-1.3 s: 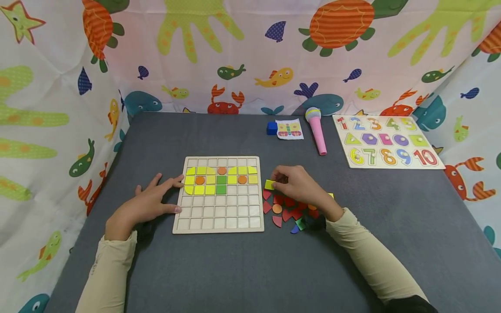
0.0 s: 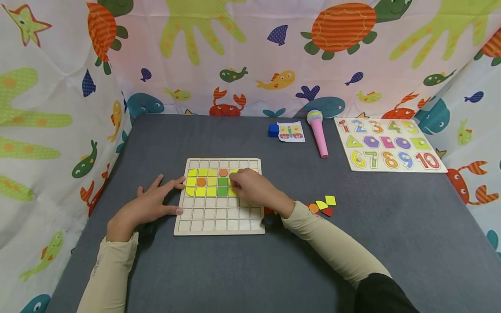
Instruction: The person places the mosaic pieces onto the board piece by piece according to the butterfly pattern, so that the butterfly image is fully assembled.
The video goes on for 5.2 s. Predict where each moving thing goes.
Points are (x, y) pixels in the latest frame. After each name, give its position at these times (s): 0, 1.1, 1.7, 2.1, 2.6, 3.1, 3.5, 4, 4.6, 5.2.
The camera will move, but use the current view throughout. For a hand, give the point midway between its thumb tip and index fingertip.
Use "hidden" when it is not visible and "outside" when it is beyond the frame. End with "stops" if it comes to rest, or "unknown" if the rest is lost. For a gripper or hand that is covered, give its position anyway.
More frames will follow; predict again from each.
yellow square tile: (330, 200) hidden (329, 200) (332, 199) (306, 192) (269, 190) (248, 192) (244, 192) stops
right hand: (236, 189) (295, 190) (329, 196) (333, 199) (311, 191) (273, 189) (252, 189) (246, 188) (261, 188) (312, 191)

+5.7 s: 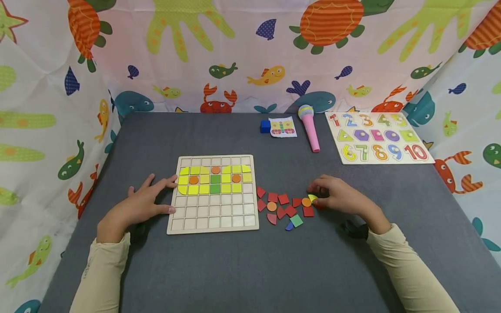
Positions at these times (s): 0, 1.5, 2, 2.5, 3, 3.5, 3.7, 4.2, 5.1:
yellow quarter-circle tile: (312, 198) (247, 188) stops
red quarter-circle tile: (261, 192) (261, 192) (261, 192) (261, 192) (261, 192) (259, 192) (259, 192) (262, 187) (214, 188)
right hand: (311, 197) (250, 184) (248, 183) (250, 181) (263, 189) (259, 191) (259, 191) (261, 189) (218, 188)

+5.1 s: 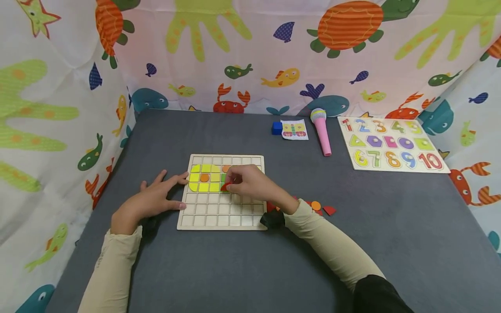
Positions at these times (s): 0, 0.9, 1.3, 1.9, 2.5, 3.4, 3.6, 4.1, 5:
red quarter-circle tile: (225, 187) (190, 198) stops
red square tile: hidden (282, 198) (282, 198) (282, 198) (282, 198) (282, 198) (282, 198) (271, 191) (219, 189)
right hand: (229, 186) (190, 189) (195, 193) (212, 192) (255, 188) (286, 199) (286, 198) (274, 190) (224, 187)

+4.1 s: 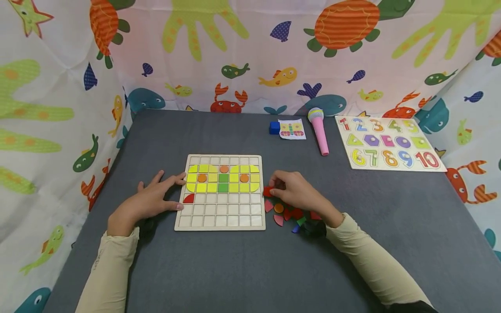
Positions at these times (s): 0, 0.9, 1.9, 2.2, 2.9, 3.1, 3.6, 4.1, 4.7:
red square tile: (268, 191) (216, 190) (198, 198) stops
red square tile: (291, 201) (291, 201) (291, 201) (291, 201) (291, 201) (291, 201) (291, 201) (288, 200) (251, 192)
right hand: (272, 190) (221, 187) (202, 195) (204, 196) (243, 192) (258, 191) (287, 195) (290, 198) (254, 190)

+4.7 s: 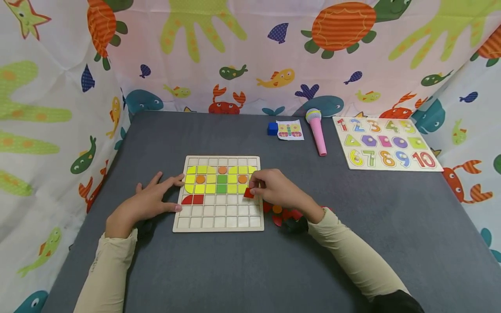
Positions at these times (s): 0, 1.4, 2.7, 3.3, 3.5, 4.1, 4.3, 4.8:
red square tile: (249, 193) (209, 199) stops
right hand: (253, 190) (212, 195) (273, 192) (281, 202) (280, 204) (295, 205) (301, 212) (304, 222)

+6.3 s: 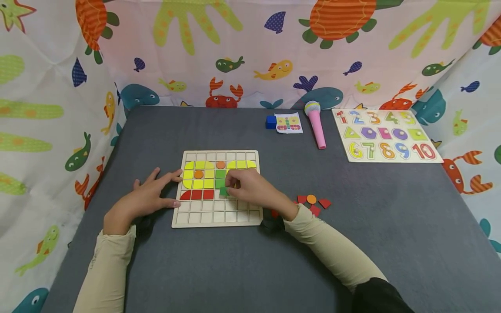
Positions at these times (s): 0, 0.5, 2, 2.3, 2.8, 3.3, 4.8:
red square tile: (295, 207) (295, 207) (295, 207) (295, 207) (295, 207) (294, 205) (233, 192)
right hand: (230, 189) (223, 192) (268, 190) (285, 193) (299, 199) (296, 205) (238, 191)

